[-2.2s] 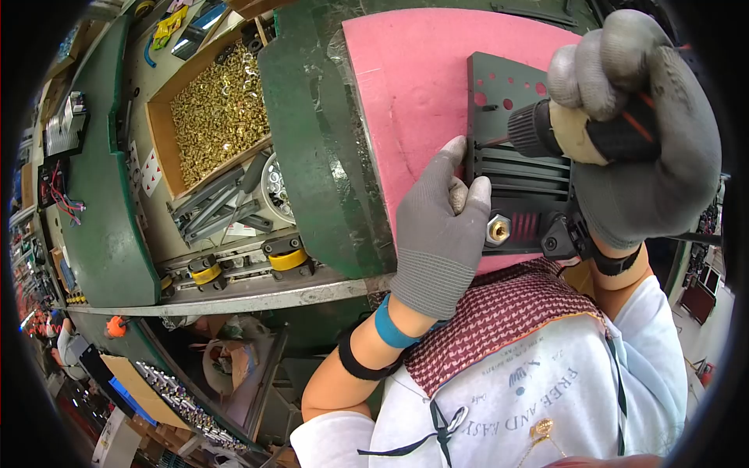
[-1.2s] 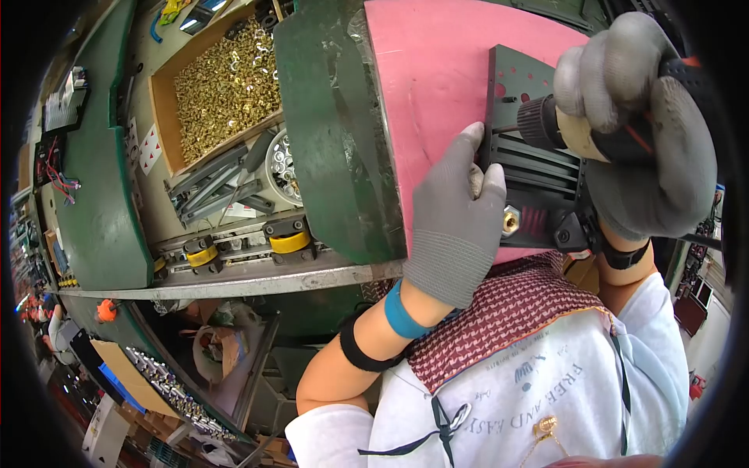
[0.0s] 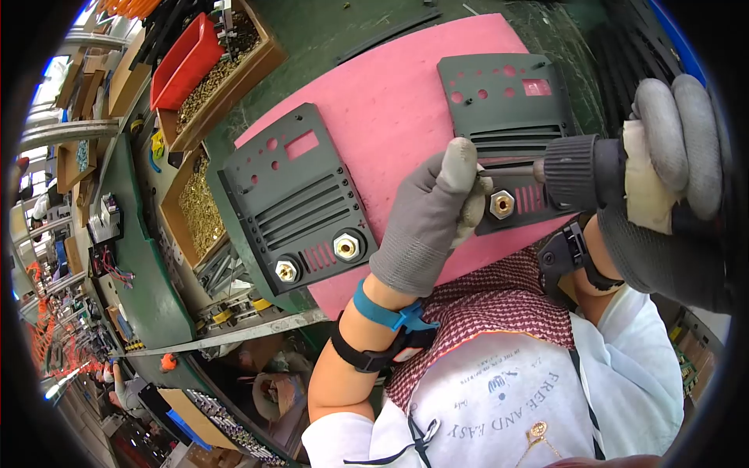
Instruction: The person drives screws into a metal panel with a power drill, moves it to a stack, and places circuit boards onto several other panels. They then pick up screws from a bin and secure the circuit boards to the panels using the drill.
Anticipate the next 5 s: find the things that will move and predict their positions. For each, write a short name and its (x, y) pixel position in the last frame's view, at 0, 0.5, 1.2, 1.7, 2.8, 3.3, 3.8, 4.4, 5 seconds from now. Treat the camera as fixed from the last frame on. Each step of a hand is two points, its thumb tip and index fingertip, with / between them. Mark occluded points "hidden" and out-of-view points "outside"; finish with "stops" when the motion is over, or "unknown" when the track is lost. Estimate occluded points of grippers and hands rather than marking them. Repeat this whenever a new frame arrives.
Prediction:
orange and black power drill: (655, 175) (650, 183) (538, 158) (508, 164) hidden (683, 120) (595, 141) (534, 168) (511, 175)
left hand: (458, 133)/(484, 188) (462, 154)/(480, 168) (479, 203)/(452, 172) (472, 210)/(453, 171) (442, 216)/(450, 162) (446, 224)/(454, 165) (443, 228)/(449, 169) (440, 225)/(449, 169) (441, 222)/(449, 167)
right hand: (714, 195)/(720, 204) (696, 199)/(702, 191) (594, 117)/(570, 136) (545, 142)/(527, 150) unknown

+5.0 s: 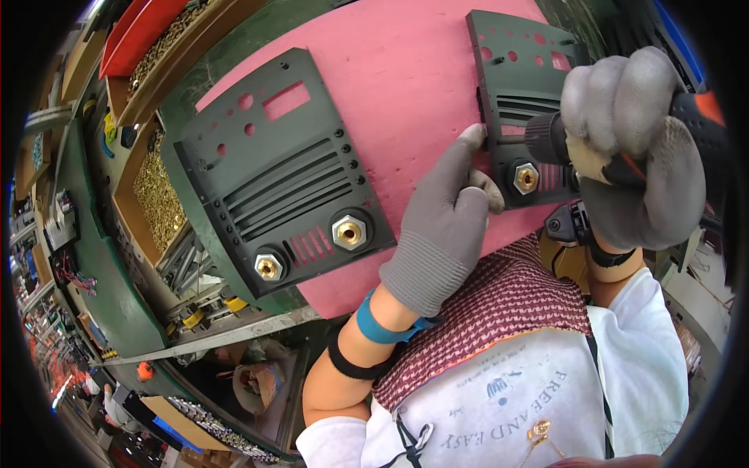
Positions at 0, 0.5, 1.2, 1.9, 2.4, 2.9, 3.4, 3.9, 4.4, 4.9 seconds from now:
orange and black power drill: (620, 158) hidden hidden (711, 137) hidden (709, 166) (686, 124) (654, 103) (633, 95) (693, 130)
left hand: (475, 200)/(473, 134) (643, 173)/(591, 127) unknown
right hand: (674, 147)/(646, 171) (631, 96)/(639, 114) (603, 141)/(654, 60) (644, 113)/(645, 59) unknown

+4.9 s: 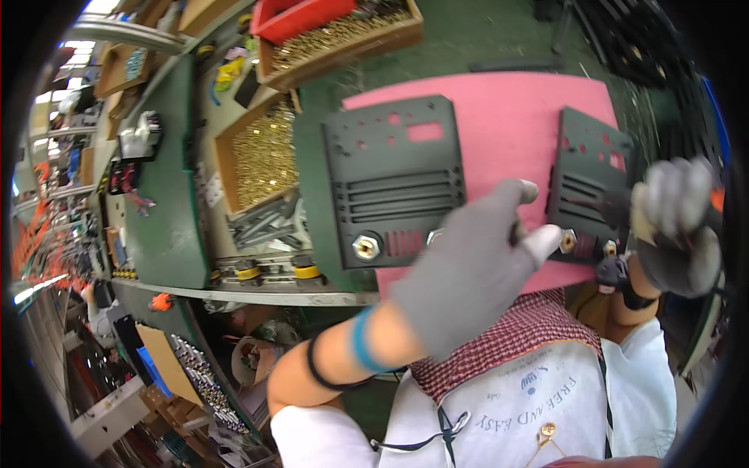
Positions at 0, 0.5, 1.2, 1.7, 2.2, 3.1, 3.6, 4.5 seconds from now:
orange and black power drill: (667, 216) (705, 191) (701, 213) (699, 259) (668, 253) (656, 214) (652, 202) (674, 230)
left hand: (543, 226)/(520, 194) (304, 3)/(289, 3) outside (540, 199)/(553, 183) (546, 173)/(570, 200) (563, 215)/(532, 175) (557, 214)/(542, 175) (551, 155)/(562, 190)

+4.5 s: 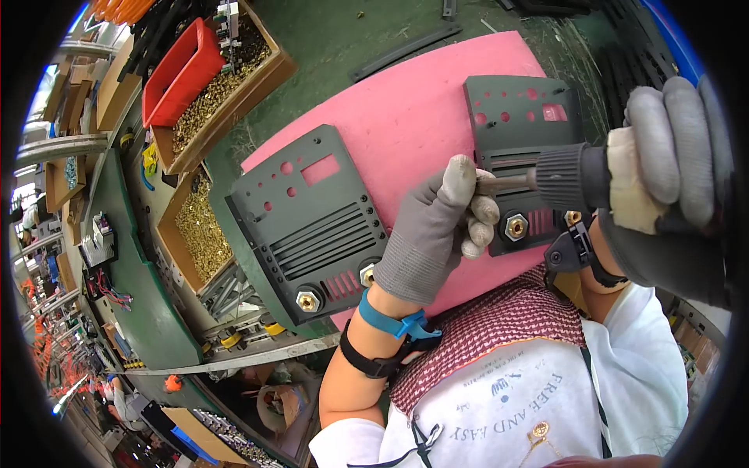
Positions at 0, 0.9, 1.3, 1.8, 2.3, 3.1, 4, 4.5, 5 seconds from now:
orange and black power drill: (644, 181) (600, 135) (577, 132) (592, 106) hidden hidden hidden hidden hidden
black vented metal panel: (524, 158) (524, 158) (524, 158) (524, 158) (524, 158) (510, 175) (438, 250) stops
black vented metal panel: (307, 226) (307, 226) (307, 226) (307, 226) (307, 226) (322, 289) (334, 317) (335, 308) (334, 271)
black vented metal panel: hidden hidden hidden hidden hidden hidden (693, 106) (687, 94) (669, 82)
left hand: (453, 154)/(487, 183) (497, 193)/(463, 151) (492, 191)/(465, 152) (493, 190)/(466, 149) (492, 243)/(477, 195) (266, 322)/(261, 317) (305, 326)/(278, 298) (313, 335)/(285, 301) (326, 290)/(289, 258)
right hand: (702, 180)/(706, 184) (661, 81)/(634, 112) (616, 69)/(591, 103) (562, 80)/(539, 96) unknown

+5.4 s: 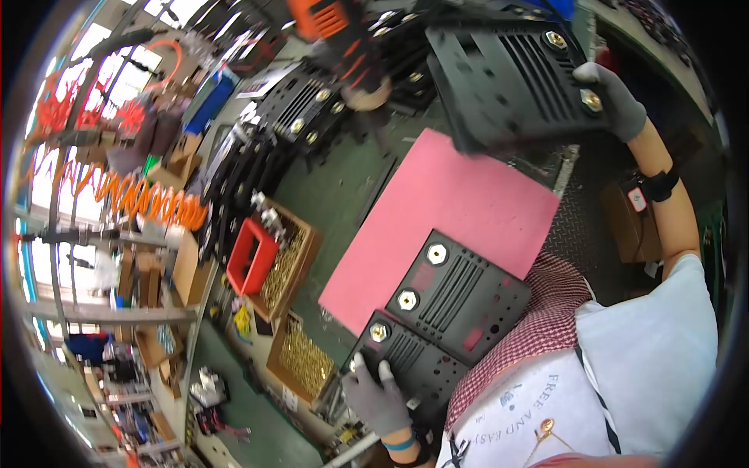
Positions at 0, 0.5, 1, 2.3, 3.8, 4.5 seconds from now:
black vented metal panel: (503, 105) (520, 218) (502, 228) stops
black vented metal panel: (509, 96) (524, 212) (526, 210) (434, 190) stops
black vented metal panel: (513, 88) (523, 209) (525, 206) (383, 260) hidden hidden
black vented metal panel: (515, 80) (522, 206) (525, 204) (384, 248) (380, 312) (347, 268)
left hand: (384, 365)/(357, 358) (374, 368)/(344, 364) (365, 384)/(360, 382) (368, 384)/(359, 380) (394, 401)/(377, 397) outside
right hand: (580, 71)/(572, 72) (490, 170)/(483, 182) (498, 162)/(472, 172) (330, 229)/(319, 228) (304, 291)/(296, 274) (293, 256)/(292, 258)

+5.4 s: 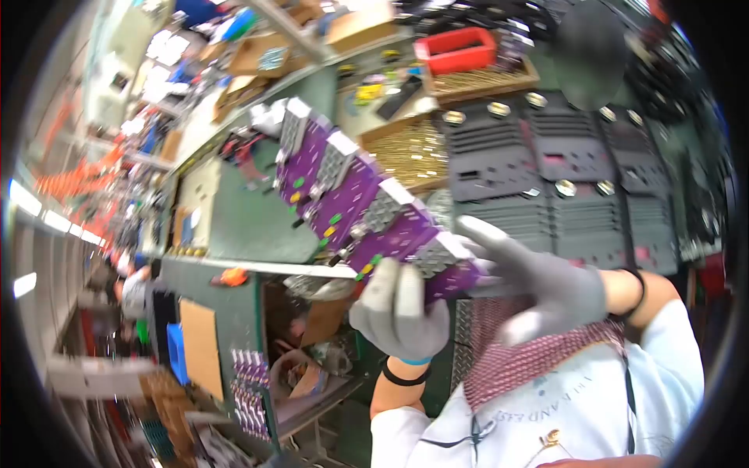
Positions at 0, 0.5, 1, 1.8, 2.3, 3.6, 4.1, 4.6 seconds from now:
purple circuit board: (439, 267) (595, 310) (600, 297) (598, 261) stops
purple circuit board: (389, 228) (502, 255) (579, 275) (615, 302) (663, 247) (670, 237) stops
purple circuit board: (342, 193) (481, 244) (572, 282) (598, 301) (617, 263) (652, 266) (645, 234) (638, 170)
purple circuit board: (302, 154) (465, 229) (569, 288) (589, 300) (609, 260) (642, 259) (610, 218) (572, 229)
left hand: (425, 282)/(406, 263) (584, 338)/(559, 301) (582, 288)/(555, 280) (616, 308)/(603, 267) (620, 264)/(590, 248) (665, 286)/(642, 205) (624, 216)/(606, 207) (588, 233)/(561, 218)
right hand: (500, 332)/(467, 229) (614, 323)/(600, 287) (615, 272)/(616, 252) (621, 312)/(614, 288) (673, 253)/(676, 229) (647, 279)/(648, 249) (649, 211)/(650, 190) (658, 181)/(647, 155)

